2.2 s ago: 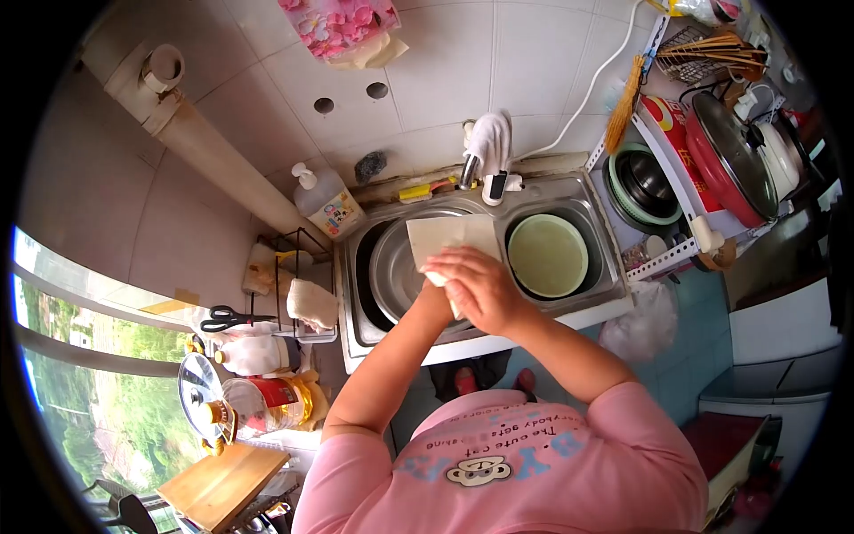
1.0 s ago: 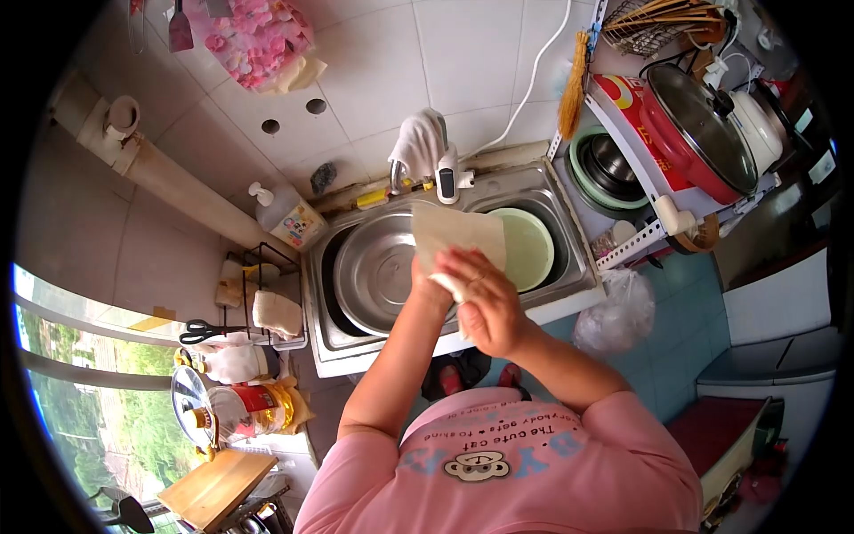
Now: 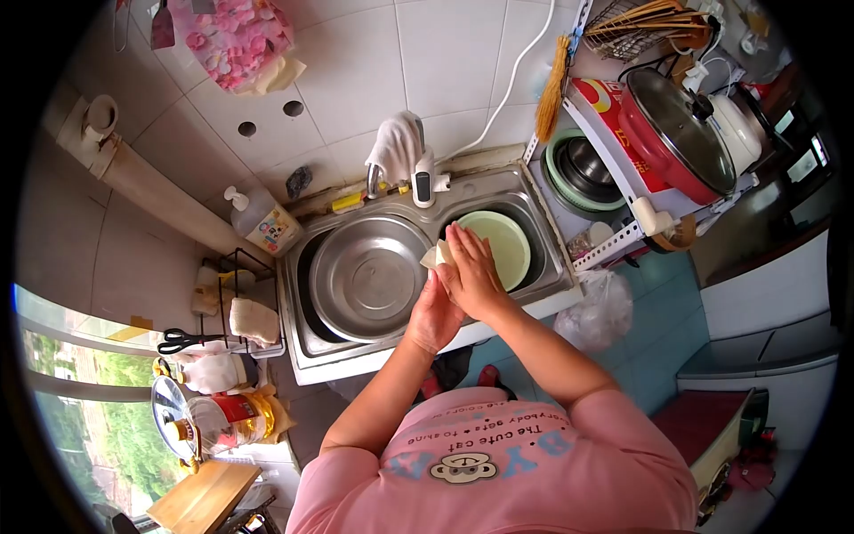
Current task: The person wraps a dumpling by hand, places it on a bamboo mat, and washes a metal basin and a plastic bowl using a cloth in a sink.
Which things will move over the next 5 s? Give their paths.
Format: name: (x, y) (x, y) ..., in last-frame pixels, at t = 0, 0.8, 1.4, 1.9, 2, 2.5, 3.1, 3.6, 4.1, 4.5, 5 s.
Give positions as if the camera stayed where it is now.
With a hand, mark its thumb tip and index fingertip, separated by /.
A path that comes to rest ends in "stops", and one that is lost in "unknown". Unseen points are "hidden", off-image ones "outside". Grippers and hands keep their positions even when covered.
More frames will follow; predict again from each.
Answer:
beige paper towel: (439, 256) (457, 248) (486, 301) (461, 283) (452, 284) (487, 283) (472, 307) (458, 325) (476, 308) (524, 210) (482, 205)
left hand: (429, 270)/(461, 254) (437, 267)/(461, 255) (479, 305)/(485, 286) (438, 278)/(452, 268) (428, 277)/(444, 270) (471, 275)/(492, 268) (461, 310)/(474, 293) (440, 321)/(454, 312) (449, 293)/(459, 287) (437, 295)/(445, 291) (436, 301)/(443, 298)
right hand: (447, 263)/(454, 229) (459, 259)/(431, 265) (444, 308)/(441, 300) (493, 280)/(484, 281) (527, 267)/(505, 266) (505, 240)/(505, 207) (487, 297)/(486, 300) (473, 318)/(469, 313) (483, 307)/(482, 303) (534, 209)/(527, 206) (487, 208)/(484, 209)

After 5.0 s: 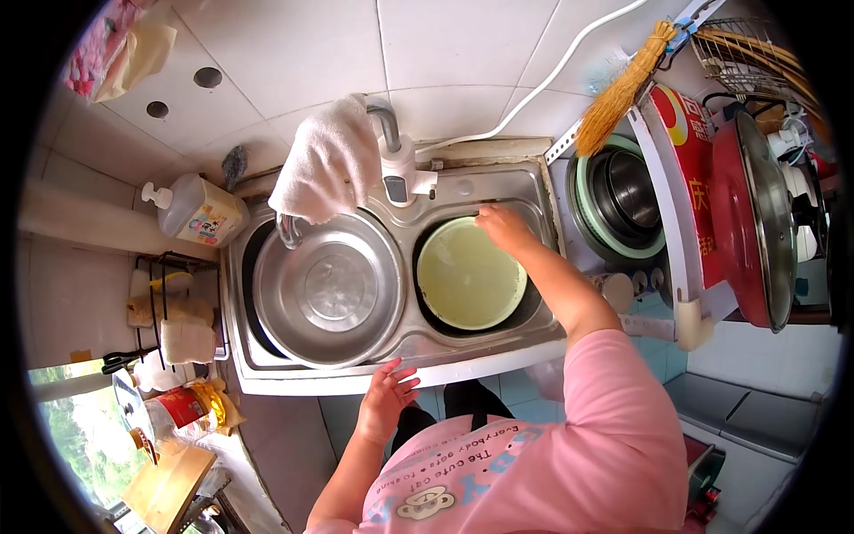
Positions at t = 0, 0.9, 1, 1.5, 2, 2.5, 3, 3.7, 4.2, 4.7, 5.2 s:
beige paper towel: (478, 218) (522, 264) (523, 271) (519, 297) (507, 318) (480, 325) (525, 279) (529, 282) (521, 289) (520, 294) (490, 292)
left hand: (385, 378)/(398, 361) (383, 384)/(398, 363) (381, 386)/(396, 365) (365, 394)/(383, 371) (355, 393)/(375, 371) (357, 395)/(377, 374) (359, 397)/(377, 379) unknown
right hand: (484, 223)/(480, 222) (526, 267)/(527, 269) (527, 273)/(526, 276) (526, 301)/(521, 301) (514, 317)/(507, 318) (485, 326)/(482, 325) (535, 278)/(527, 279) (537, 280)/(529, 280) (529, 289)/(525, 291) (530, 296)/(525, 298) (498, 295)/(490, 276)

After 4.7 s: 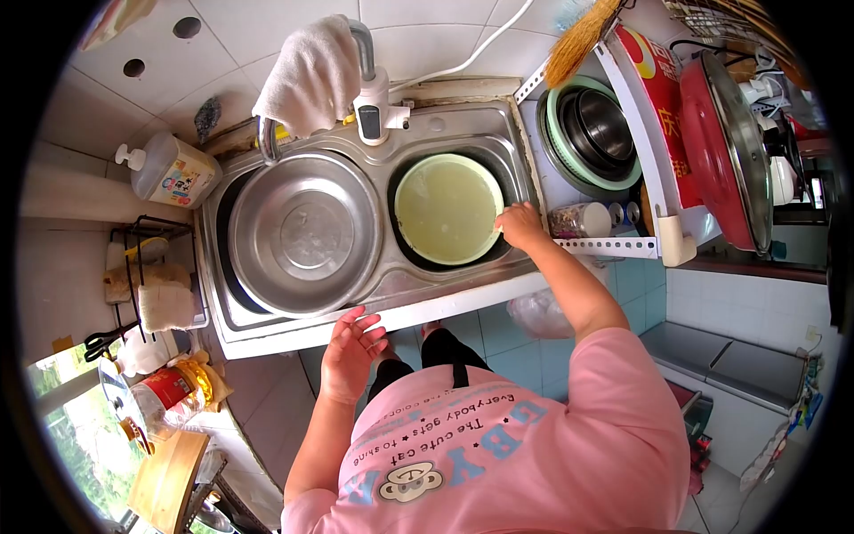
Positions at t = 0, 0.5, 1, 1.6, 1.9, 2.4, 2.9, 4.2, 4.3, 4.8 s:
beige paper towel: (498, 226) (469, 213) (422, 260) (398, 265) (440, 197) (417, 166) (397, 217) (466, 223) (467, 221) (382, 304)
left hand: (345, 331)/(362, 309) (373, 315)/(372, 296) (415, 273)/(401, 244) (396, 274)/(366, 245) (378, 288)/(349, 259) (346, 312)/(324, 290) (345, 310)/(327, 286) (296, 353)/(283, 329) (310, 372)/(294, 352) (357, 486)/(340, 477)
right hand: (508, 226)/(503, 229) (477, 214)/(468, 197) (434, 257)/(429, 253) (410, 277)/(406, 270) (444, 201)/(443, 198) (422, 167)/(422, 166) (406, 216)/(406, 218) (469, 230)/(473, 226) (467, 227)/(474, 224) (388, 312)/(390, 308)

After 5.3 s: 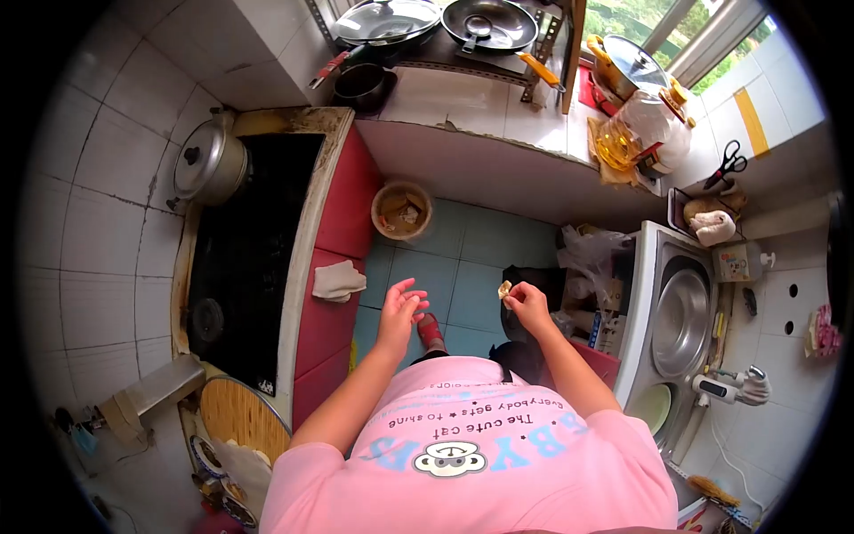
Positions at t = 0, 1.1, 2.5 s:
beige paper towel: (506, 290) (374, 206) hidden
left hand: (416, 297)/(413, 283) (328, 291)/(329, 284) outside
right hand: (508, 298)/(514, 296) (404, 198)/(406, 193) outside

